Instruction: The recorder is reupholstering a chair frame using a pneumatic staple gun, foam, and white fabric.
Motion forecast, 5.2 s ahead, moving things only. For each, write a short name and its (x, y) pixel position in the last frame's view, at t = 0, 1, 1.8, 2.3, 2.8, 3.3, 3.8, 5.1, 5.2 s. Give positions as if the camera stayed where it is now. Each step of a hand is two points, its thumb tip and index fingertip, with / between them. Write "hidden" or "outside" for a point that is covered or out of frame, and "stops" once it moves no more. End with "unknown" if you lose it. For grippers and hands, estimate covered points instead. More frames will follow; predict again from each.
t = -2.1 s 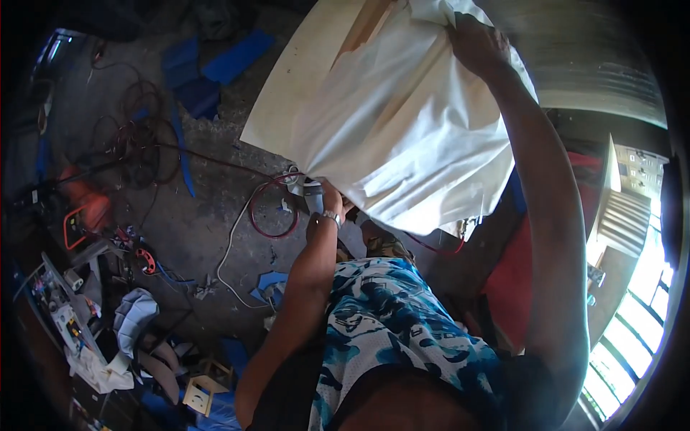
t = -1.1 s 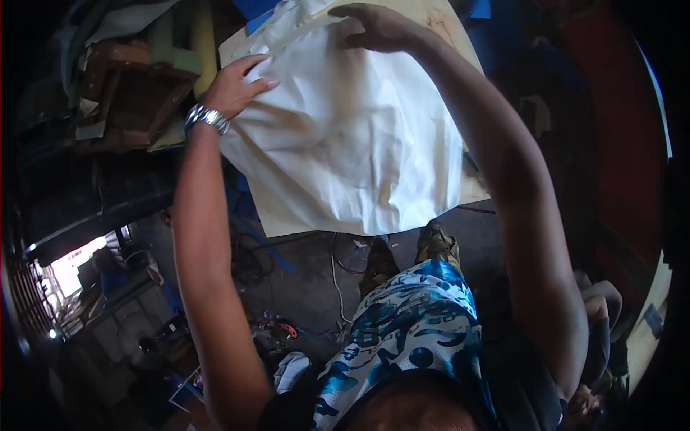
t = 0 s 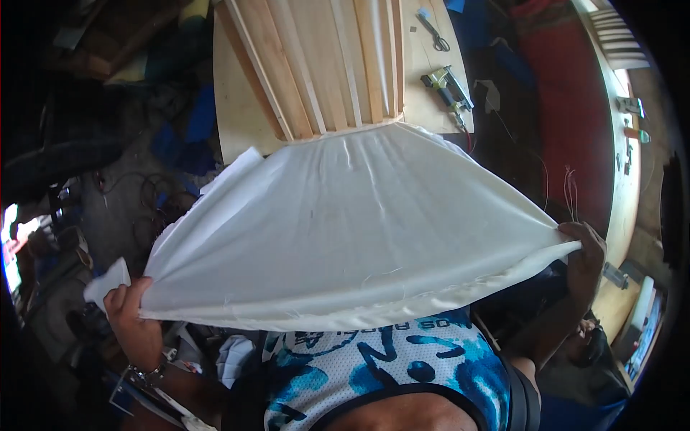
white fabric sheet: (356, 237) (337, 91) (342, 86) (317, 53) (416, 50) (428, 43) (421, 42) outside outside
metal scissors: (434, 34) (434, 34) (434, 34) (434, 34) (434, 34) (504, 61) (493, 65) outside outside
left hand: (146, 301)/(142, 282) (91, 142)/(88, 136) (131, 31)/(125, 29) (110, 62)/(107, 62) (244, 22)/outside outside outside outside outside
right hand: (572, 255)/(568, 227) (587, 72)/(586, 56) outside outside (534, 127)/(534, 134) (489, 96)/(489, 84) (481, 91)/(483, 90) (557, 22)/outside (555, 35)/(551, 15)

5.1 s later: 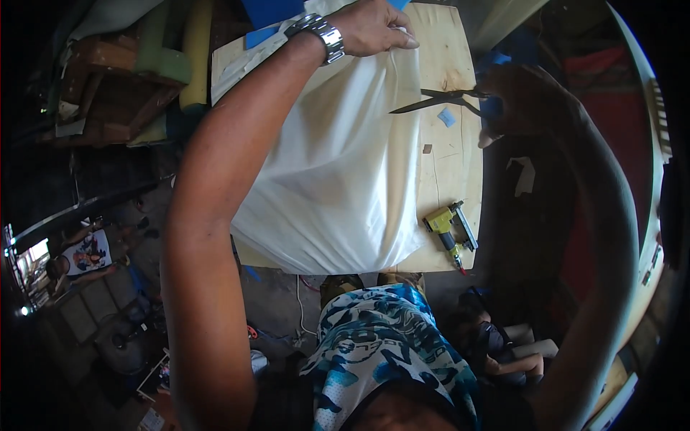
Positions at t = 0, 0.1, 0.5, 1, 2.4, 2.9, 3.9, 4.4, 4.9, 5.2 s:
white fabric sheet: (334, 167) (333, 171) (304, 184) (310, 184) (279, 181) (308, 174) (253, 193) (211, 214) stops
metal scissors: (447, 98) (464, 102) (464, 163) (462, 173) stops
yellow pneumatic staple gun: (450, 230) (450, 230) (450, 230) (450, 230) (450, 230) (450, 230) (367, 311) (182, 288) (134, 231) (127, 224)
left hand: (413, 43)/(404, 41) (405, 39)/(394, 32) (213, 120)/(217, 119) (224, 131)/(225, 131) (203, 123)/(208, 124) (190, 129)/(194, 124) (203, 141)/(207, 140) (199, 149)/(205, 138) (207, 142)/(212, 133) (215, 142)/(219, 132)
right hand: (484, 142)/(487, 89) (493, 146)/(504, 113) (450, 186)/(462, 181) (387, 94)/(387, 58) (350, 88)/(354, 88) (471, 125)/(474, 121) (365, 316)/(379, 307) (174, 303)/(201, 289) (126, 213)/(148, 225) (121, 207)/(143, 217)

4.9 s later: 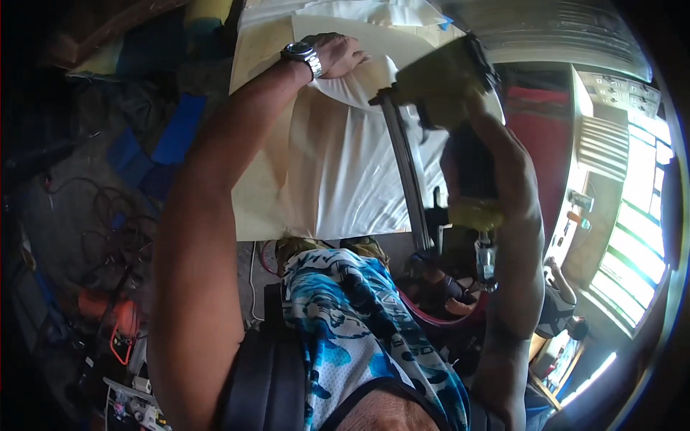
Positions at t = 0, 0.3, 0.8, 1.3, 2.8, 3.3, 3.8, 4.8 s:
white fabric sheet: (356, 151) (361, 153) (397, 139) (369, 132) (390, 136) (393, 149) (366, 132) (354, 160)
yellow pneumatic staple gun: (447, 135) (448, 115) (524, 219) (433, 203) (443, 206) (443, 206) (434, 198) (458, 111)
left hand: (365, 57)/(358, 50) (381, 64)/(369, 54) (371, 41)/(361, 43) (312, 22)/(289, 27) (333, 27)/(309, 27) (302, 23)/(283, 25) (291, 22)/(265, 23) (355, 33)/(341, 34)
right hand: (483, 102)/(453, 136) (471, 81)/(451, 119) (519, 215)/(511, 222) (422, 214)/(437, 198) (497, 78)/(493, 85) (492, 123)/(492, 122) (417, 210)/(428, 206) (464, 52)/(437, 90)

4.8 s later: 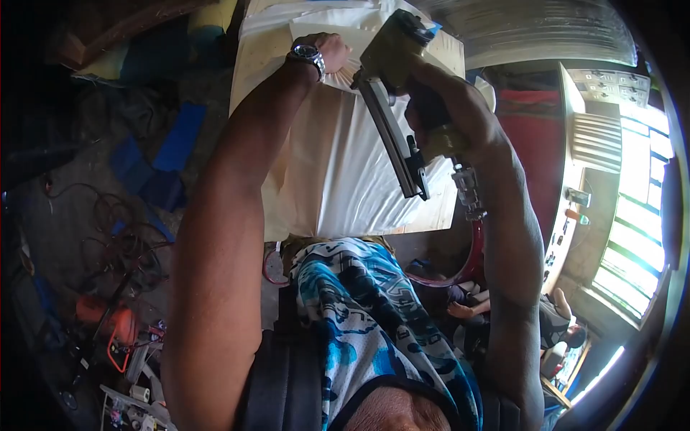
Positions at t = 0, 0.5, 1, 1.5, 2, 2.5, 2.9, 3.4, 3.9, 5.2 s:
white fabric sheet: (350, 156) (364, 136) (367, 120) (399, 111) (383, 130) (392, 124) (382, 116) (387, 121) (391, 87) (395, 121)
yellow pneumatic staple gun: (408, 97) (478, 221) (424, 205) hidden hidden hidden hidden (435, 205) (422, 197) (559, 46)
left hand: (348, 51)/(337, 51) (324, 49)/(299, 45) (438, 59)/(402, 42) (481, 45)/(466, 34) (455, 70)/(420, 53) (454, 62)/(444, 60) (441, 51)/(424, 54) (435, 23)/(424, 18) outside (488, 46)/(473, 44)
right hand: (417, 61)/(403, 89) (471, 222)/(464, 225) (402, 213)/(421, 202) (474, 55)/(444, 45) (449, 53)/(445, 54) (447, 38)/(448, 49) (429, 47)/(428, 45) (462, 152)/(459, 159) (401, 215)/(415, 205) (558, 54)/(544, 99)

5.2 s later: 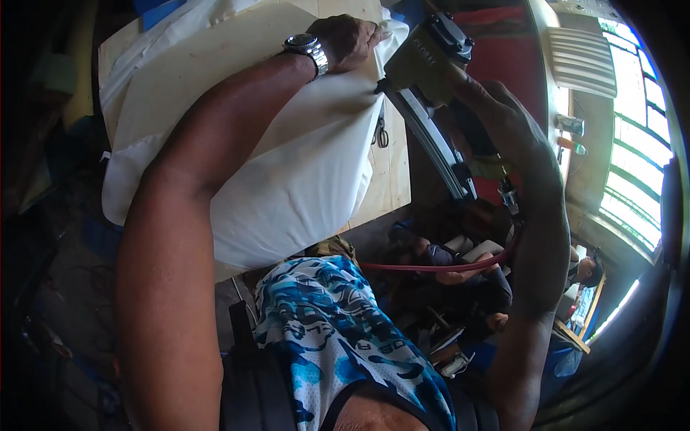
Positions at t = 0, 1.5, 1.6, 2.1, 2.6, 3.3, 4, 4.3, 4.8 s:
white fabric sheet: (302, 167) (307, 145) (307, 153) (315, 163) (319, 164) (318, 167) (305, 160) (301, 163) (301, 168)
yellow pneumatic staple gun: (442, 97) (510, 181) (486, 155) (451, 133) (442, 143) (416, 151) (437, 180) (400, 174) (377, 171)
left hand: (384, 37)/(368, 36) (344, 58)/(340, 52) (344, 61)/(341, 58) (361, 68)/(362, 63) (360, 71)/(369, 63) (357, 67)/(352, 64) (312, 82)/(313, 71) (296, 89)/(313, 77) (315, 91)/(324, 78)
right hand: (460, 69)/(450, 120) (513, 179)/(482, 175) (494, 131)/(467, 161) (455, 103)/(450, 135) (446, 106)/(439, 143) (421, 111)/(412, 147) (464, 154)/(442, 170) (425, 125)/(409, 158) (400, 117)/(397, 153)

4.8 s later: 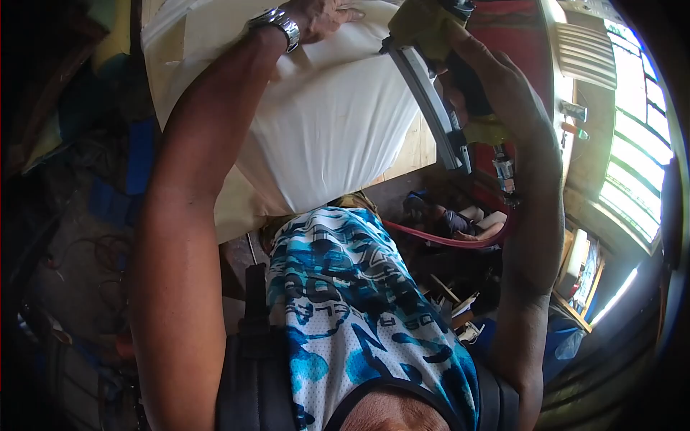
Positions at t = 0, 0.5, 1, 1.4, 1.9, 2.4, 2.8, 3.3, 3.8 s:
white fabric sheet: (323, 108) (325, 111) (315, 106) (307, 115) (314, 117) (312, 117) (309, 118) (318, 85) (358, 78)
yellow pneumatic staple gun: (442, 70) (415, 73) (434, 71) (392, 81) (384, 84) (354, 88) (329, 87) (395, 222) (386, 214)
left hand: (346, 23)/(356, 13) (360, 14)/(373, 6) (314, 33)/(312, 32) (281, 37)/(296, 22) (309, 26)/(304, 17) (295, 37)/(317, 17) (290, 43)/(304, 22) (249, 8)/outside (356, 105)/(384, 89)
right hand: (458, 34)/(448, 81) (437, 28)/(423, 79) (457, 32)/(435, 72) (418, 37)/(407, 74) (391, 32)/(388, 79) (359, 30)/(363, 76) (316, 47)/(327, 34) (391, 221)/(385, 235) (380, 215)/(387, 215)

